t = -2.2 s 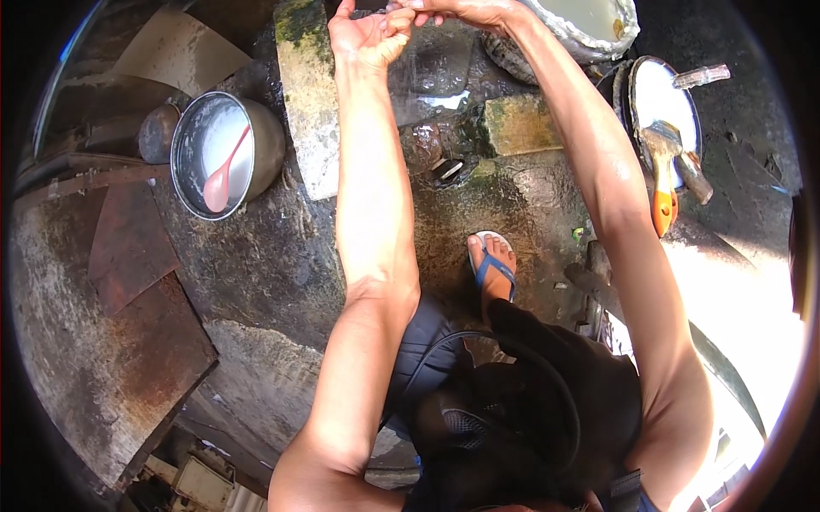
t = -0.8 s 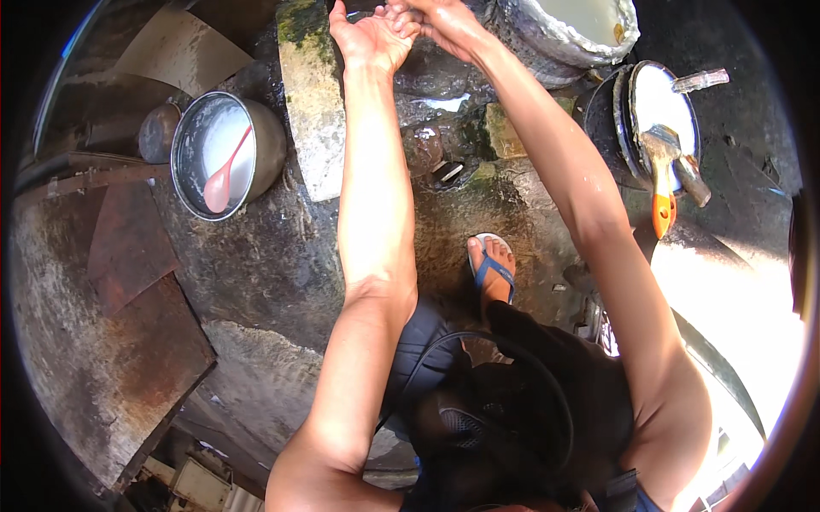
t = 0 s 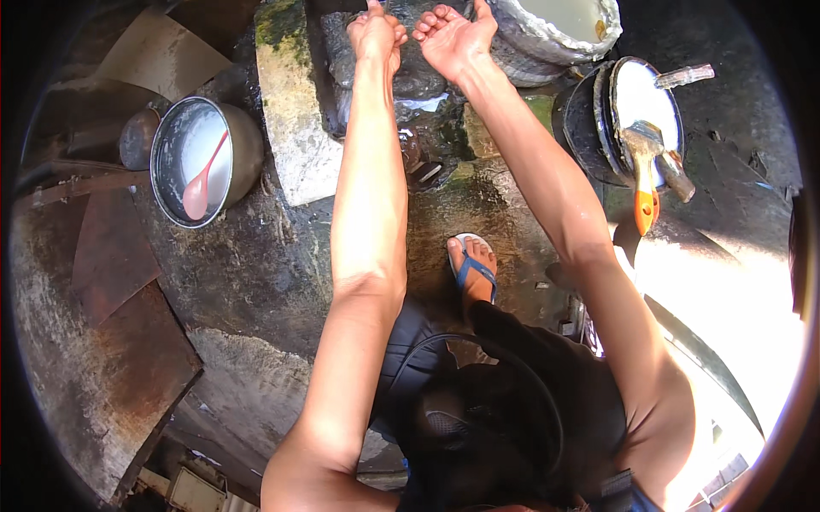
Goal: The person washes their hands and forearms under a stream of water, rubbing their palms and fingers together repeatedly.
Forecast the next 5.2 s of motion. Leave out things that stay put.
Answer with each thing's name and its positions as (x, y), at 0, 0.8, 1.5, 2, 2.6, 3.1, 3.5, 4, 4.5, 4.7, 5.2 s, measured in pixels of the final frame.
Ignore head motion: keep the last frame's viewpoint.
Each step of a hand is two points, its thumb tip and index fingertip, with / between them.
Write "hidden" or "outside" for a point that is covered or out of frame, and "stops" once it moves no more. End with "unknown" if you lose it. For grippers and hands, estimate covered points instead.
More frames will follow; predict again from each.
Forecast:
left hand: outside/(382, 15) outside outside/(388, 4) (361, 2)/(372, 16) (360, 13)/(356, 19) (237, 66)/(252, 79) (198, 102)/(240, 108) (212, 108)/(257, 77) (208, 101)/(269, 84) (199, 90)/(269, 78) (177, 107)/(246, 93)
right hand: outside/(445, 10) outside (386, 1)/(376, 13) (367, 18)/(368, 13) (398, 55)/(359, 24) (385, 50)/(390, 30) (399, 15)/(388, 18) (227, 119)/(249, 66) (255, 63)/(243, 69) (289, 48)/(250, 63) (259, 44)/(250, 83)

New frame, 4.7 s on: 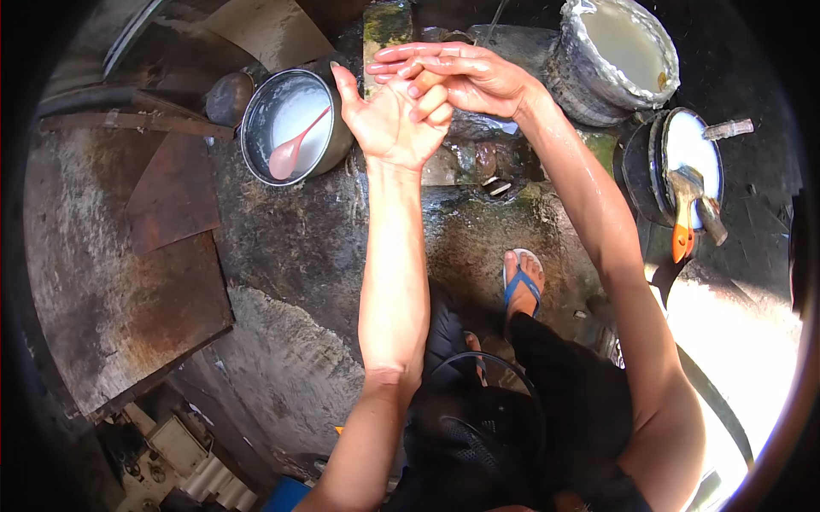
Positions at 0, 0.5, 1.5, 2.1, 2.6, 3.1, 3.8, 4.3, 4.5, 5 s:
left hand: (329, 65)/(398, 72) (309, 72)/(380, 77) (329, 62)/(409, 80) (315, 83)/(373, 97) (311, 80)/(367, 94) (362, 60)/(390, 42) (323, 70)/(330, 75) (477, 78)/(454, 52) (447, 62)/(439, 51) (296, 95)/(337, 103)
right hand: (420, 53)/(381, 56) (392, 43)/(376, 72) (398, 56)/(390, 70) (471, 20)/(481, 13) (447, 40)/(460, 20) (388, 30)/(380, 24) (513, 32)/(475, 80) (525, 23)/(469, 58) (525, 26)/(447, 42) (506, 15)/(488, 15)

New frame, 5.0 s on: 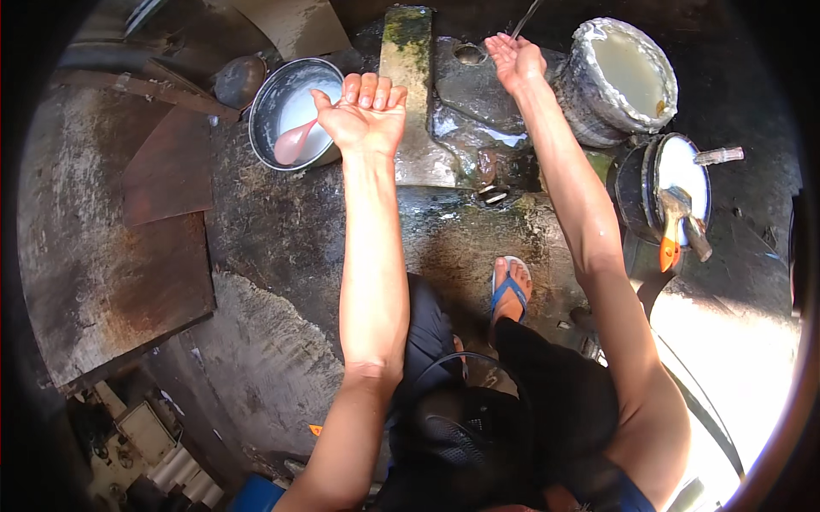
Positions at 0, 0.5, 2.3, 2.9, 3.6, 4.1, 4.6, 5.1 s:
left hand: (312, 84)/(352, 95) (351, 80)/(402, 53) (479, 94)/(476, 49) (505, 92)/(495, 82) (503, 84)/(506, 47) (451, 132)/(424, 95) (478, 126)/(446, 77) (458, 122)/(429, 78)
right hand: (515, 34)/(498, 32) (423, 98)/(412, 60) (451, 37)/(462, 44) (451, 86)/(452, 82) (463, 37)/(469, 34) (419, 92)/(428, 80) (463, 86)/(465, 62) (434, 136)/(418, 112)

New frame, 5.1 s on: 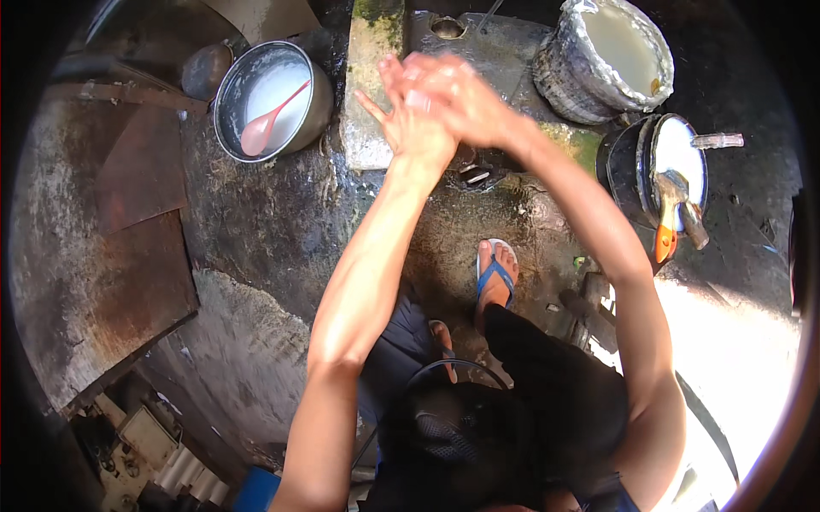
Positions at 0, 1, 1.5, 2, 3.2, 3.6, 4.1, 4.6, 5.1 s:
left hand: (440, 96)/(406, 50) (440, 56)/(435, 47) (519, 152)/(533, 108) (521, 124)/(530, 94) (446, 46)/(403, 3) (421, 37)/(418, 41) (374, 30)/(425, 48) (409, 51)/(413, 73) (312, 38)/(338, 68)
right hand: (411, 113)/(393, 87) (460, 120)/(469, 115) (471, 145)/(472, 137) (463, 137)/(464, 132) (366, 6)/outside (385, 31)/outside (434, 34)/outside (419, 56)/outside outside

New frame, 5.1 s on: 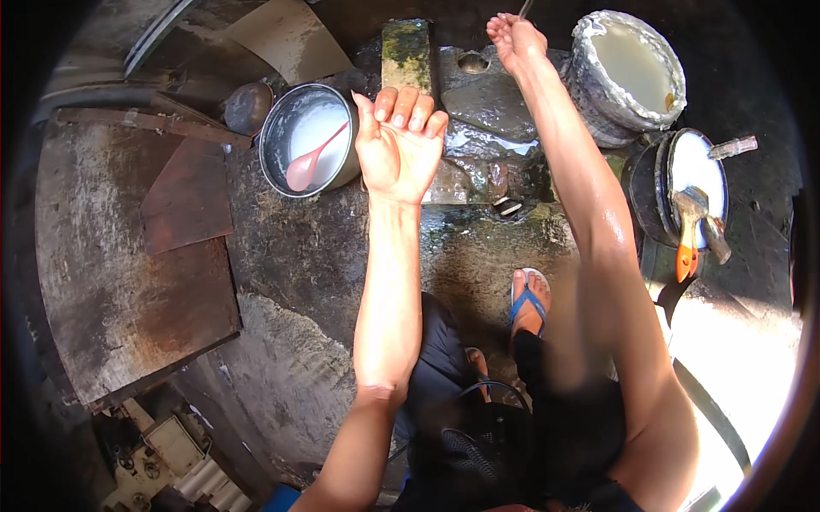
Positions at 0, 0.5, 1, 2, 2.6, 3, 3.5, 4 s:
left hand: (368, 81)/(393, 109) (364, 81)/(395, 108) (379, 79)/(400, 99) (551, 10)/(543, 20) (533, 13)/(534, 16) outside/(508, 26) (550, 17)/(526, 10) outside
right hand: (516, 9)/(508, 9) (473, 40)/(468, 44) (497, 32)/(499, 74) (553, 13)/(520, 2) (574, 15)/(511, 7) (551, 16)/(525, 8) (507, 3)/outside (513, 1)/outside

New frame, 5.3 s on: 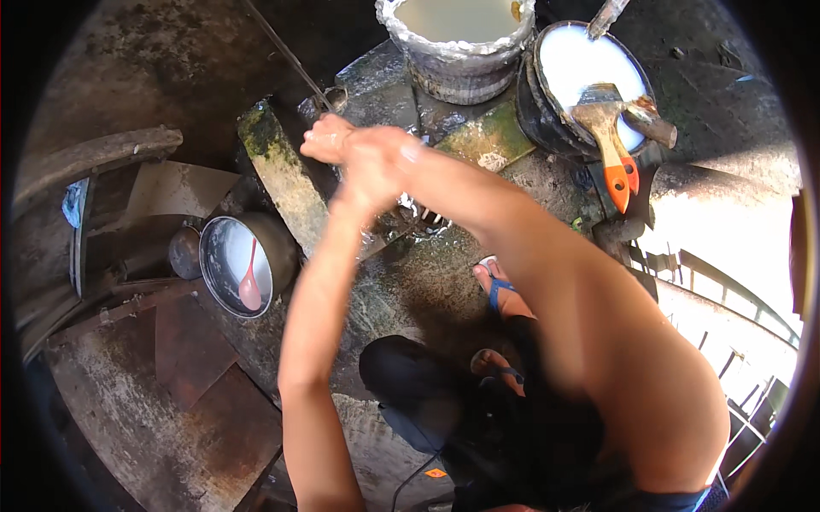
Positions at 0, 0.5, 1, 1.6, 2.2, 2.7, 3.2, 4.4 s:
left hand: (418, 149)/(416, 136) (367, 83)/(356, 90) (587, 334)/(591, 245) (368, 110)/(361, 108) outside/(718, 437) (359, 90)/(349, 90) (593, 295)/(584, 265) (339, 78)/(352, 82)
right hand: (320, 139)/(322, 138) (329, 134)/(333, 132) (349, 149)/(353, 148) (341, 144)/(341, 142) (372, 135)/(365, 129) (351, 147)/(354, 139) (341, 103)/(340, 108) (355, 36)/(304, 54)

